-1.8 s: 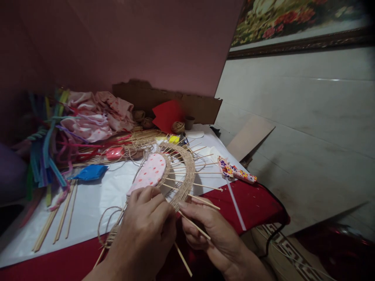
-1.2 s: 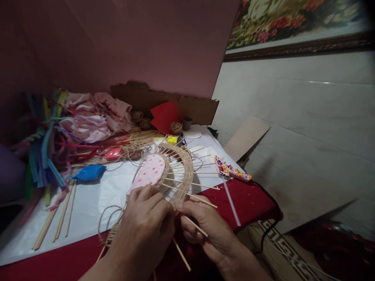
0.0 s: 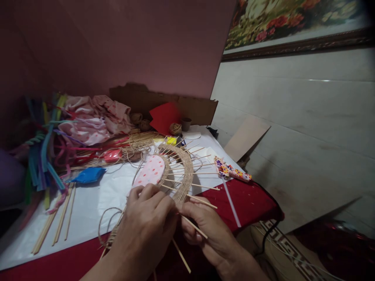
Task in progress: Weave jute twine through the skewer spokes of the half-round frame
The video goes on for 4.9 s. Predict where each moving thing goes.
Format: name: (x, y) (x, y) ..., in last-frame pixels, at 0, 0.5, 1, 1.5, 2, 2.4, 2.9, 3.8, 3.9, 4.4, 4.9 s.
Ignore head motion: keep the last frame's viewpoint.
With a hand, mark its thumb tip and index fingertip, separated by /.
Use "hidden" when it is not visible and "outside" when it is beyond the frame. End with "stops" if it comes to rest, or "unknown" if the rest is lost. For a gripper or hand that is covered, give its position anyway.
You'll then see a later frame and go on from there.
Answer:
half-round skewer frame with pink dotted center: (160, 182) (160, 181) (161, 180) (161, 180) (161, 180) (160, 177) (162, 164) (156, 163) stops
loose length of jute twine: (109, 224) (110, 221) (111, 220) (111, 220) (110, 221) (109, 221) (109, 209) (156, 224) stops
left hand: (173, 208)/(173, 216) (178, 207)/(176, 219) (178, 208)/(178, 218) (177, 209)/(179, 215) (178, 209)/(178, 217) (175, 199)/(172, 212) (167, 185)/(165, 194) (160, 184)/(158, 191) stops
right hand: (175, 204)/(182, 213) (174, 203)/(182, 210) (174, 201)/(182, 212) (174, 201)/(181, 211) (174, 201)/(182, 211) (173, 197)/(180, 205) (168, 183)/(178, 193) (162, 183)/(167, 189) stops

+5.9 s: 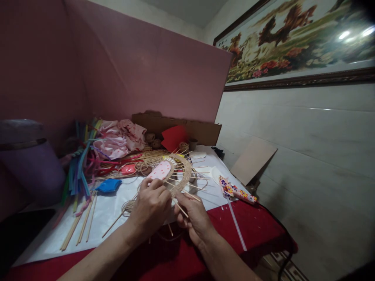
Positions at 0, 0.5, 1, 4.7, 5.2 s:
floral hot glue gun: (236, 191) (236, 191) (236, 191) (218, 171) (215, 173)
left hand: (171, 195)/(168, 203) (168, 195)/(169, 197) (149, 179)/(144, 181) unknown
right hand: (176, 189)/(178, 203) (176, 193)/(180, 201) (180, 195)/(185, 200) (229, 182)/(233, 188) (215, 177)/(217, 177)

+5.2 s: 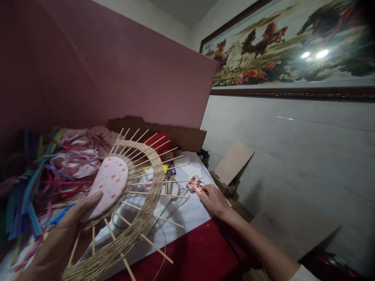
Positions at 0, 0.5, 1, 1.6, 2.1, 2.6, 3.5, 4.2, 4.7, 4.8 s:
half-round skewer frame with pink dotted center: hidden hidden (120, 195) (122, 197) (120, 194) (112, 189) (107, 189) (116, 193) (124, 192) (123, 193)
floral hot glue gun: (199, 188) (194, 186) (194, 198) stops
loose length of jute twine: hidden hidden (163, 245) (163, 252) (154, 258) outside outside outside outside outside
right hand: (199, 191)/(200, 191) (193, 188)/(195, 184) (163, 186)/(167, 179) (167, 194)/(170, 187) (202, 161)/(195, 164) (175, 198)/(166, 206) (163, 195)/(165, 197) (158, 202)/(154, 206) (133, 223)/(127, 227) (141, 216)/(136, 222)

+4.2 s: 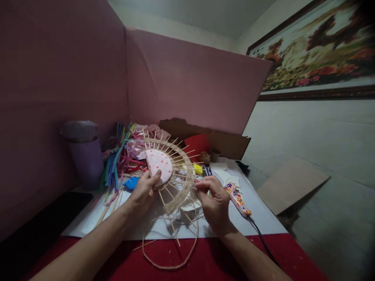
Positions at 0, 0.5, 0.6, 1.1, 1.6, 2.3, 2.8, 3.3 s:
half-round skewer frame with pink dotted center: (167, 169) (173, 169) (173, 170) (171, 170) (178, 173) (172, 170) (166, 165) (165, 164)
loose length of jute twine: (170, 246) (173, 251) (173, 251) (173, 246) (193, 248) (186, 247) (174, 246) (174, 247)
left hand: (164, 171)/(164, 166) (172, 173)/(170, 165) (171, 173)/(169, 165) (168, 173)/(166, 164) (172, 176)/(172, 167) (165, 171)/(165, 161) (162, 168)/(161, 159) (161, 167)/(160, 158)
right hand: (200, 186)/(196, 188) (178, 196)/(174, 198) (186, 191)/(182, 194) (244, 165)/(240, 168) (213, 165)/(212, 170) (222, 163)/(222, 168) (258, 165)/(244, 176) (253, 163)/(242, 169)

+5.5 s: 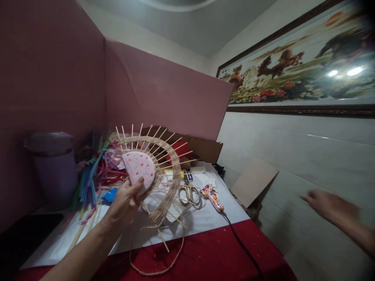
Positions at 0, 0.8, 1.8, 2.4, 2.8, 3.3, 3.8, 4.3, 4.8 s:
half-round skewer frame with pink dotted center: (149, 172) (156, 142) (151, 132) (151, 131) (148, 131) (147, 134) (149, 134) (148, 133) (154, 137)
loose length of jute twine: (157, 251) (176, 201) (160, 184) (160, 185) (160, 184) (159, 184) (157, 187) stops
left hand: (146, 178)/(145, 170) (158, 150)/(161, 145) (151, 141)/(153, 135) (155, 139)/(163, 136) (152, 139)/(158, 134) (153, 139)/(159, 136) (153, 138)/(161, 135) (154, 140)/(162, 139) (158, 143)/(166, 143)
right hand: (308, 170)/(301, 178) (185, 178)/(183, 177) (181, 169)/(179, 169) (183, 171)/(177, 173) (182, 171)/(177, 175) (180, 170)/(175, 175) (188, 167)/(185, 168) (200, 164)/(198, 164) (198, 165)/(198, 163)

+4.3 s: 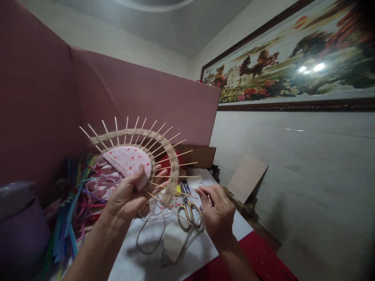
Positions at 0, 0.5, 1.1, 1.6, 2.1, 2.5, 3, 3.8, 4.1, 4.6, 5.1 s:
half-round skewer frame with pink dotted center: (136, 161) (144, 164) (149, 167) (149, 168) (143, 163) (138, 162) (139, 159) (139, 159) (137, 160) (138, 162) (141, 164)
left hand: (144, 168)/(154, 164) (149, 172)/(158, 168) (152, 172)/(160, 169) (155, 173)/(162, 170) (149, 169)/(158, 166) (148, 169)/(155, 164) (149, 169)/(159, 163) (149, 169)/(158, 163) stops
right hand: (200, 192)/(198, 191) (198, 193)/(197, 190) (194, 193)/(194, 194) (189, 194)/(188, 199) (204, 197)/(200, 203) (205, 205)/(201, 198) (183, 207)/(177, 195) (184, 208)/(179, 200) (190, 212)/(183, 204) (209, 194)/(205, 190) (202, 195)/(188, 199)

